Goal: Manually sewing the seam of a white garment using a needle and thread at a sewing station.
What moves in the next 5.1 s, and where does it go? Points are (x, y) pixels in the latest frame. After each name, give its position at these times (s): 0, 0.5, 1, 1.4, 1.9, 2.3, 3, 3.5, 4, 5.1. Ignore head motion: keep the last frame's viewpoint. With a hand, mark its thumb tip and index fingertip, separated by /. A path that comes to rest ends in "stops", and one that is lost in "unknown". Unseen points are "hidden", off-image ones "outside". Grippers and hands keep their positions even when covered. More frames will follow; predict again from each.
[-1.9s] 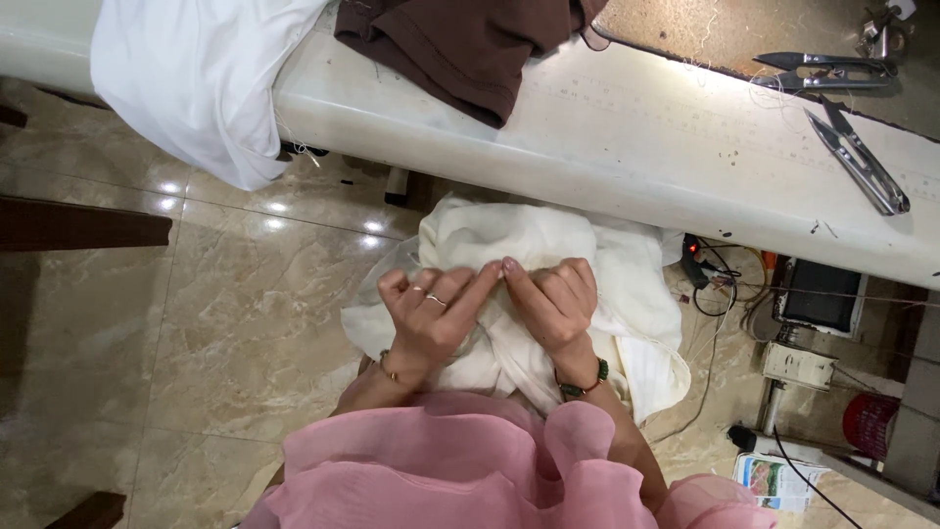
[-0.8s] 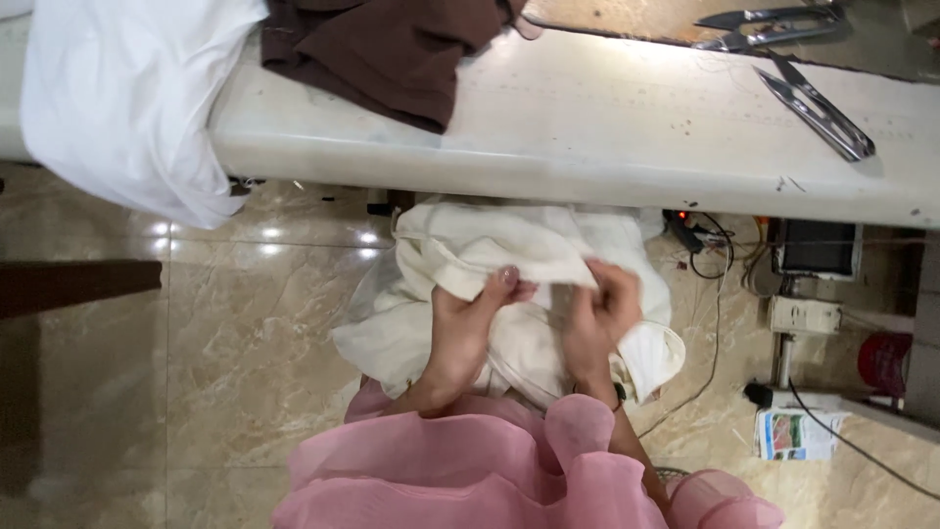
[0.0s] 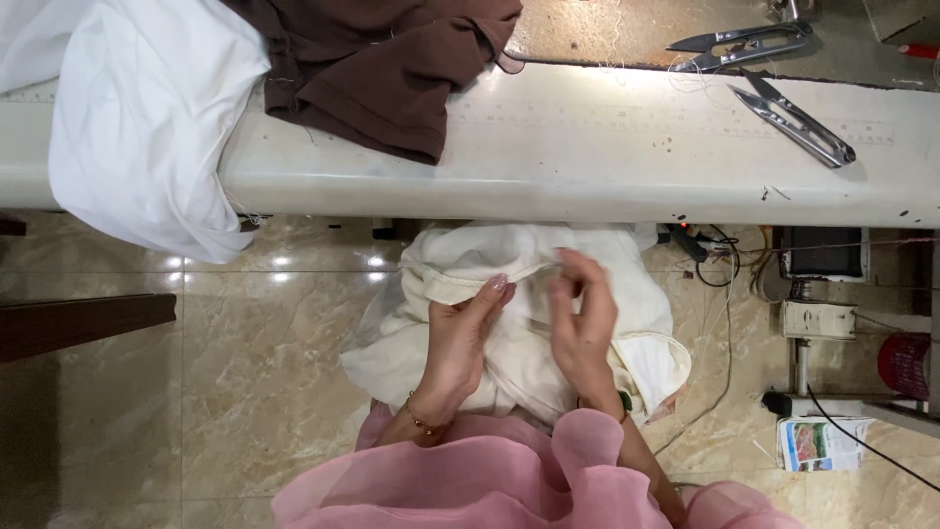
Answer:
sewing needle with thread: (555, 263) (602, 293) (513, 278) (514, 277) (515, 281) (515, 283) (516, 282) (681, 280) (539, 266) (650, 251)
left hand: (497, 282)/(498, 269) (486, 274)/(486, 264) (489, 280)/(487, 269) (493, 281)/(492, 272) (496, 284)/(497, 274) (503, 286)/(497, 265) (499, 284)/(494, 267) (493, 283)/(488, 264) (484, 279)/(480, 259) (470, 278)/(473, 263)
right hand: (548, 281)/(556, 257) (614, 305)/(610, 292) (526, 292)/(522, 277) (524, 289)/(522, 278) (522, 284)/(523, 279) (520, 286)/(524, 283) (525, 292)/(533, 276) (693, 278)/(682, 275) (550, 286)/(556, 267) (661, 262)/(666, 253)

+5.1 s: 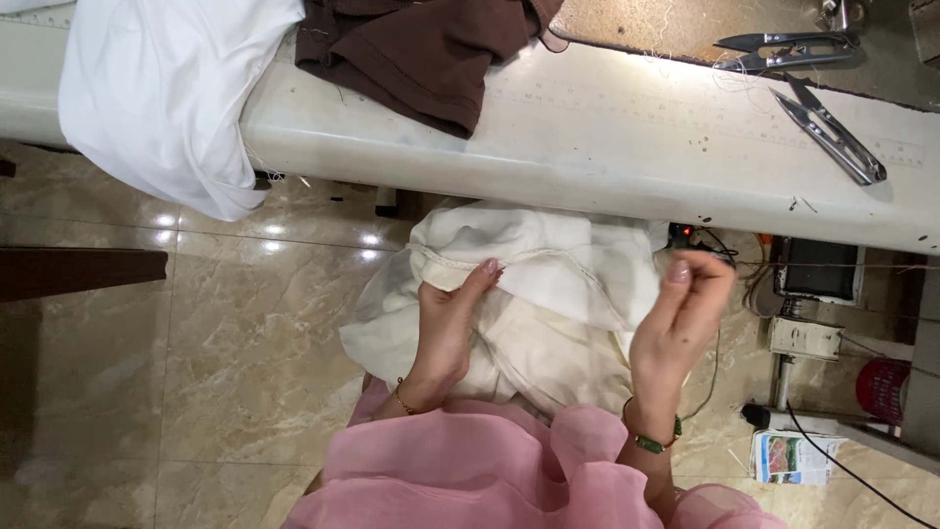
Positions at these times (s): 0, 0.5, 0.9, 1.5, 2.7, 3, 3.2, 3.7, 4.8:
sewing needle with thread: (676, 256) (536, 267) (528, 266) (527, 268) (518, 288) (516, 292) (521, 273) (516, 276) (715, 297)
right hand: (686, 267)/(691, 259) (552, 278)/(553, 267) (544, 276)/(545, 266) (544, 278)/(545, 268) (537, 292)/(574, 266) (530, 313)/(525, 301) (527, 278)/(522, 277) (522, 284)/(515, 286) (782, 282)/(766, 285)

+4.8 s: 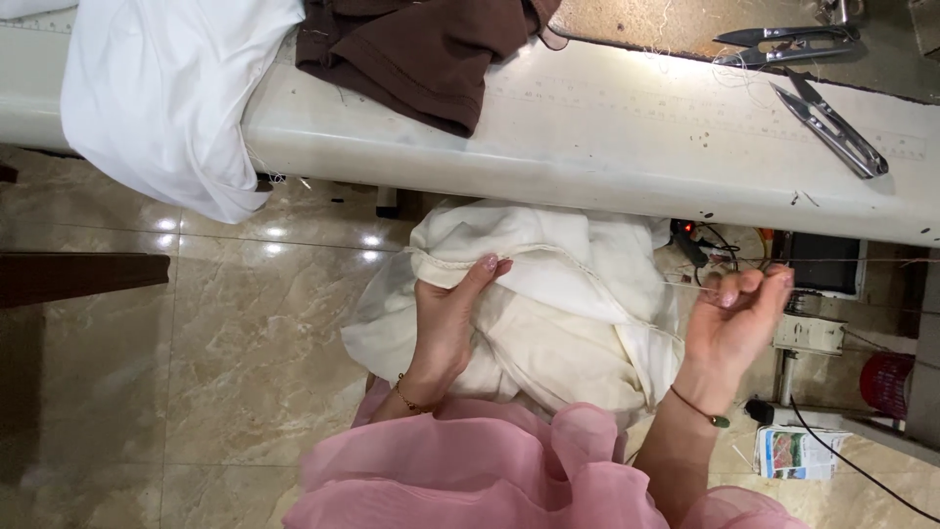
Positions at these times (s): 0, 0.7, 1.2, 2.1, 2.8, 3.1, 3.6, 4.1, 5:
sewing needle with thread: (717, 289) (561, 265) (639, 254) hidden hidden hidden hidden (547, 294) (552, 263)
left hand: (490, 261)/(491, 244) (494, 262)/(495, 245) (495, 262)/(490, 243) (487, 312)/(481, 315) (494, 259)/(502, 271) (502, 268)/(511, 264) (514, 285)/(527, 288) (520, 270)/(520, 271) (517, 267)/(519, 267)
right hand: (784, 273)/(767, 277) (572, 270)/(569, 267) (644, 252)/(643, 257) (529, 259)/(534, 250) (528, 266)/(527, 257) (530, 265)/(532, 259) (558, 240)/(557, 224) (538, 283)/(539, 267) (561, 275)/(558, 261)

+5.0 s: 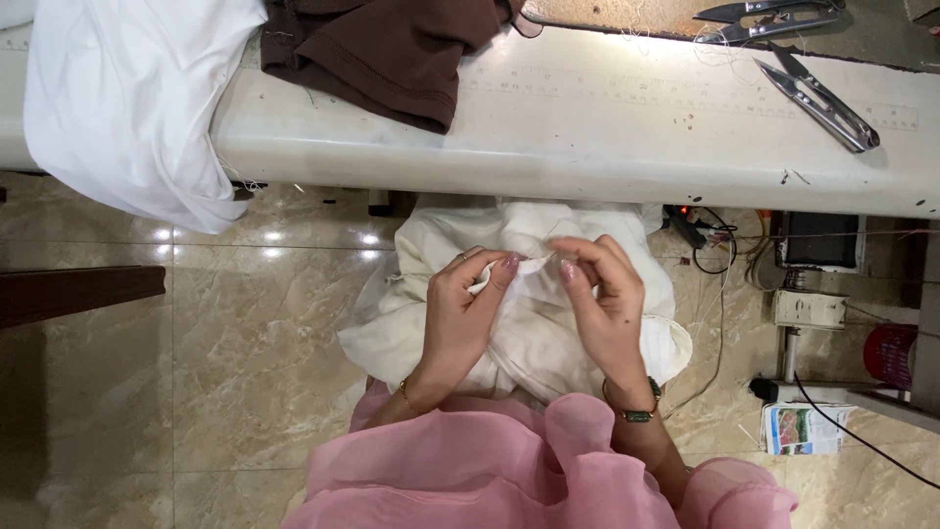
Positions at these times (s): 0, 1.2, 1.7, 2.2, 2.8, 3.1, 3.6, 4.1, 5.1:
cream-white garment: (514, 301) (532, 296) (531, 294) (530, 293) (537, 289) (546, 289) (545, 288) (558, 284) (561, 291)
sewing needle with thread: (549, 254) (574, 275) (574, 278) (579, 247) (592, 253) (569, 258) (571, 260) (574, 262) outside
left hand: (513, 261)/(516, 261) (542, 252)/(548, 260) (544, 252)/(546, 268) (551, 253)/(552, 269) (550, 252)/(551, 263) (558, 247)/(559, 255) (547, 263)/(546, 258) (557, 269)/(553, 262) (445, 216)/(443, 212)
right hand: (559, 266)/(555, 252) (574, 273)/(577, 252) (566, 273)/(569, 256) (589, 250)/(593, 236) (619, 244)/(624, 219) (580, 273)/(578, 253) (630, 230)/(637, 205) (586, 266)/(588, 259) outside

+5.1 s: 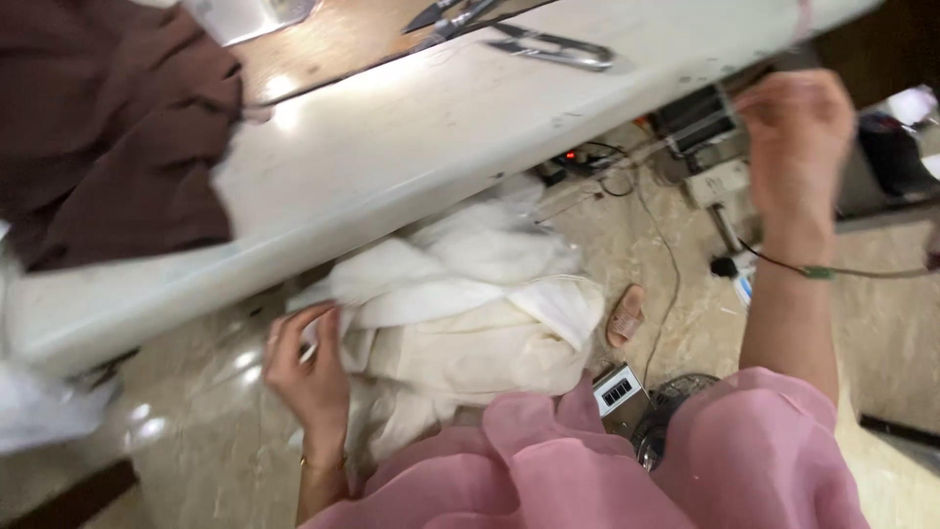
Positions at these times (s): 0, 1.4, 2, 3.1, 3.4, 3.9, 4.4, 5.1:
cream-white garment: (458, 320) (387, 355) (370, 365) (390, 359) (389, 360) (385, 359) (401, 351) (412, 339)
left hand: (318, 309)/(315, 307) (343, 371)/(314, 356) (395, 363)/(338, 343) (361, 355)/(359, 343) (382, 369)/(367, 349) (369, 370)/(368, 351) (386, 361)/(394, 345) (416, 306)/(423, 293)
right hand: (782, 80)/(776, 90) (391, 306)/(400, 311) (398, 320)/(395, 323) (401, 331)/(398, 329) (398, 331)/(397, 332) (409, 339)/(407, 344) (398, 316)/(390, 325) (483, 270)/(487, 277)

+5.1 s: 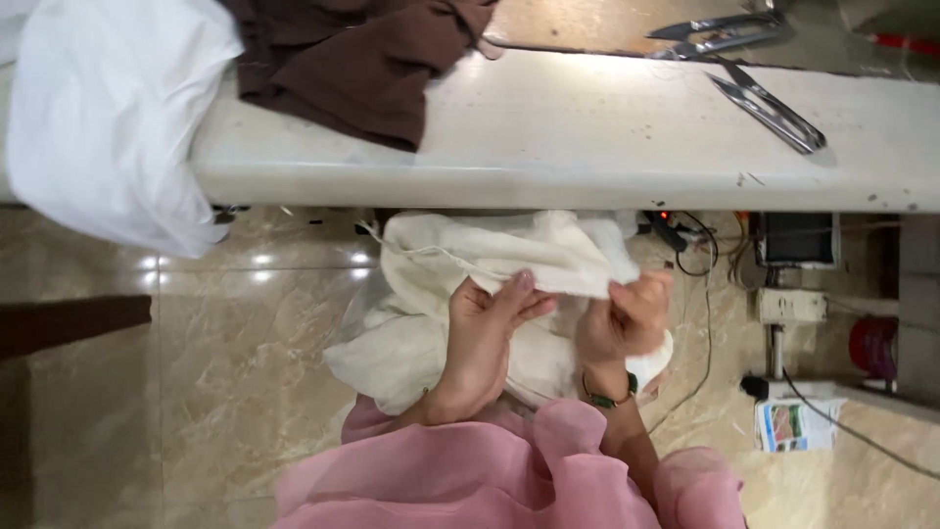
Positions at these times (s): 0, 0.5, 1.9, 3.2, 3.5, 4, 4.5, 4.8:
cream-white garment: (502, 306) (522, 300) (522, 298) (510, 301) stops
sewing needle with thread: hidden hidden (777, 326) (516, 247) stops
left hand: (525, 277)/(533, 268) (513, 248)/(525, 243) (492, 233)/(494, 236) (496, 242)/(491, 234) stops
right hand: (593, 272)/(601, 280) (562, 261)/(579, 233) (922, 396)/(896, 387) (529, 260)/(526, 246) (524, 259)/(521, 247) stops

